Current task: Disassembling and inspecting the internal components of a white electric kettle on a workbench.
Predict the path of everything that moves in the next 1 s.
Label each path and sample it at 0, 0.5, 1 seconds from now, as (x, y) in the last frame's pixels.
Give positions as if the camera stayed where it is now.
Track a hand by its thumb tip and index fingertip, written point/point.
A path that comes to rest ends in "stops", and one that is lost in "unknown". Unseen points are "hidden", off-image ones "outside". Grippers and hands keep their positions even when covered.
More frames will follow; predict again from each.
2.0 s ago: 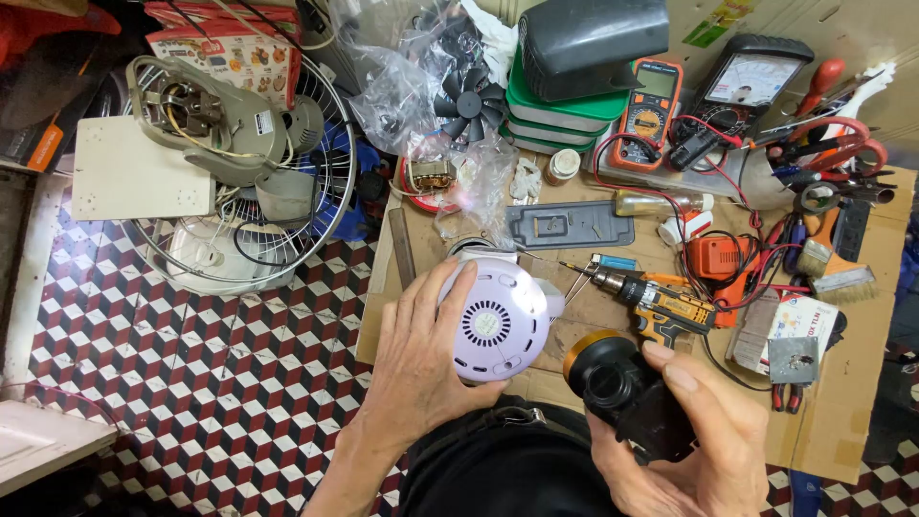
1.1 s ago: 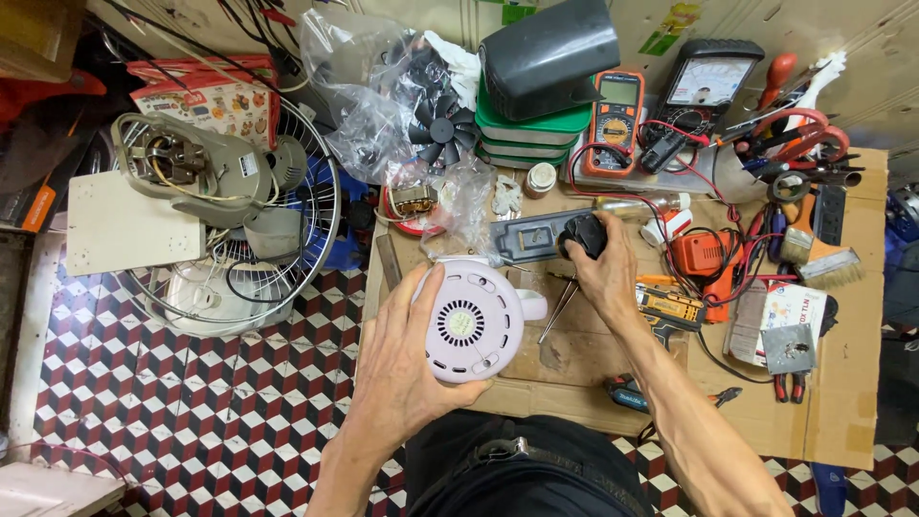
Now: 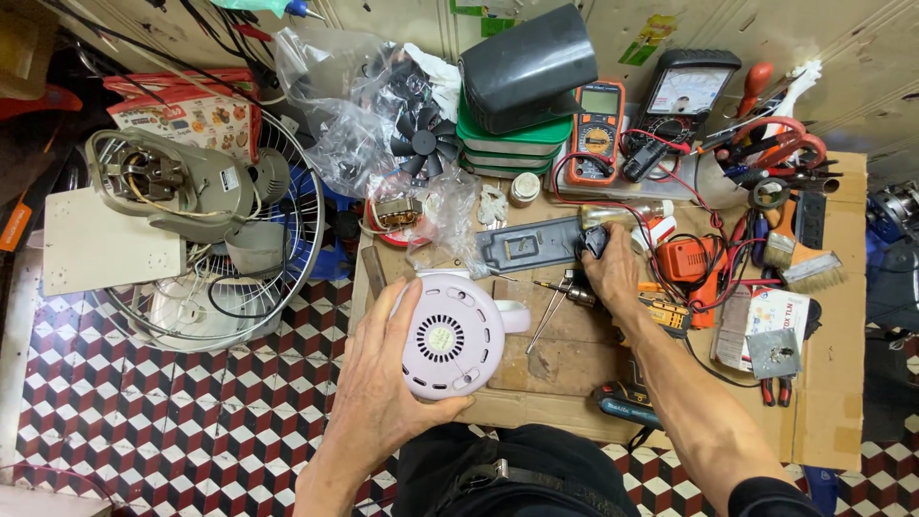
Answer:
yellow and black cordless drill: (661, 310) (661, 310) (630, 323)
left hand: (464, 406)/(409, 286) (458, 408)/(406, 283) (463, 412)/(377, 274)
right hand: (586, 253)/(609, 226) (649, 331)/(685, 328) (618, 352)/(625, 348)

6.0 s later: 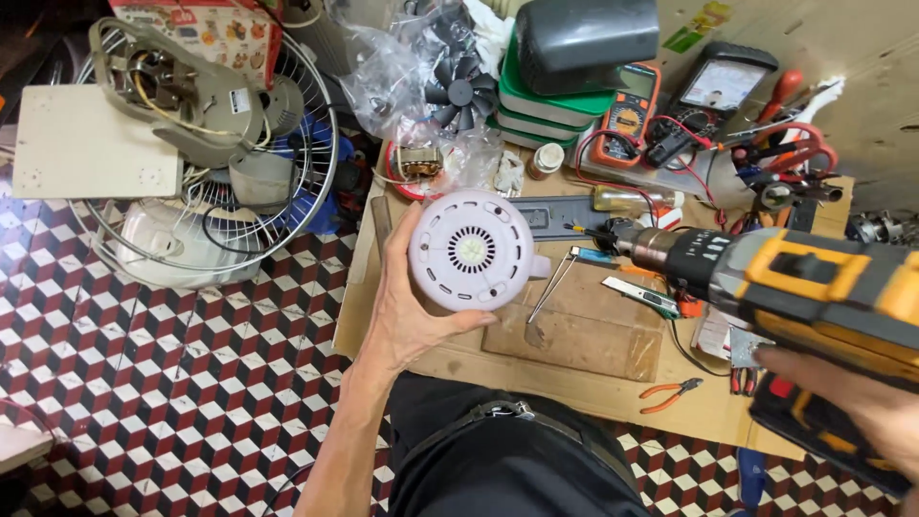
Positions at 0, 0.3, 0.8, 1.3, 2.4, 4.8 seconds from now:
white electric kettle: (471, 250) (489, 266) (483, 276) (477, 262) (482, 268) (482, 268)
yellow and black cordless drill: hidden (722, 307) (684, 359) (633, 365) (695, 397) hidden
left hand: (489, 322)/(415, 207) (493, 339)/(416, 220) (490, 351)/(429, 229) (466, 330)/(464, 181) (547, 412)/(546, 384) (519, 341)/(537, 329)

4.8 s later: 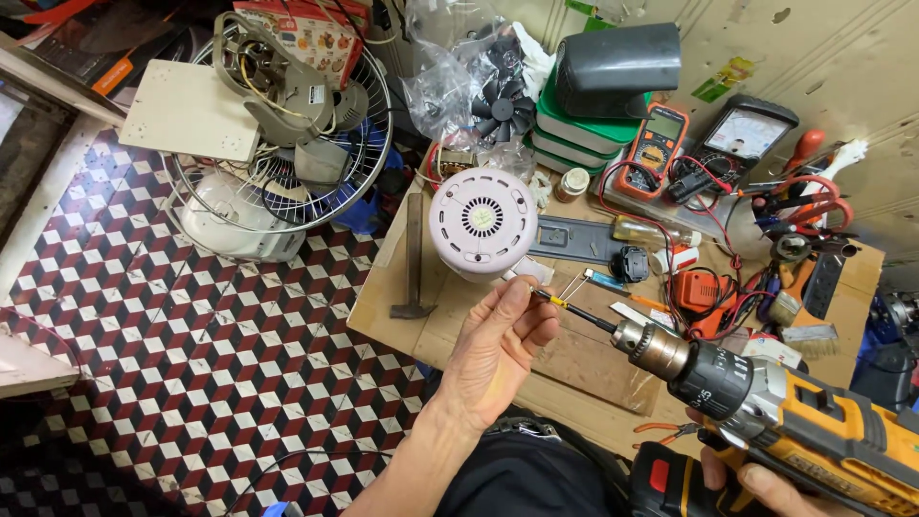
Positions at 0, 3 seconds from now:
white electric kettle: (482, 221) (442, 219)
left hand: (513, 289)/(530, 284) (445, 275)/(401, 212)

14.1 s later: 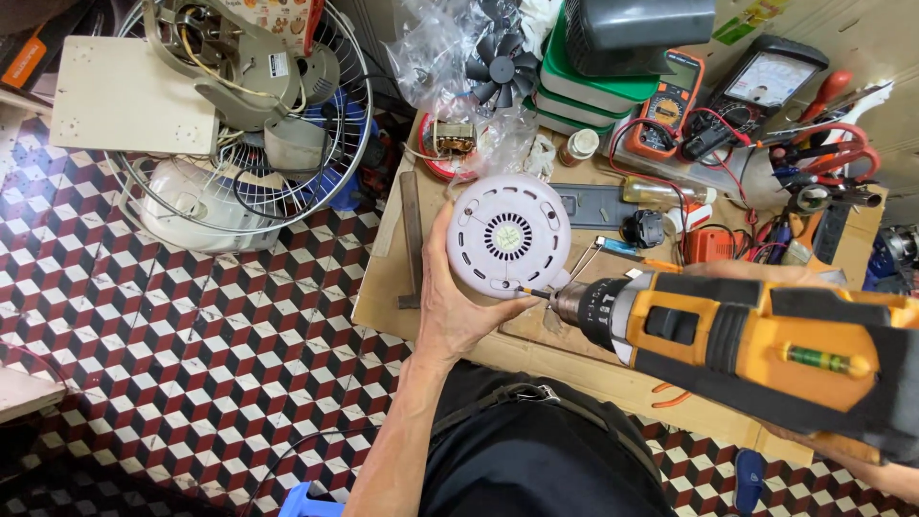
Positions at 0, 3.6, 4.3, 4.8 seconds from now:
white electric kettle: (507, 237) (493, 235) (485, 242) (484, 243)

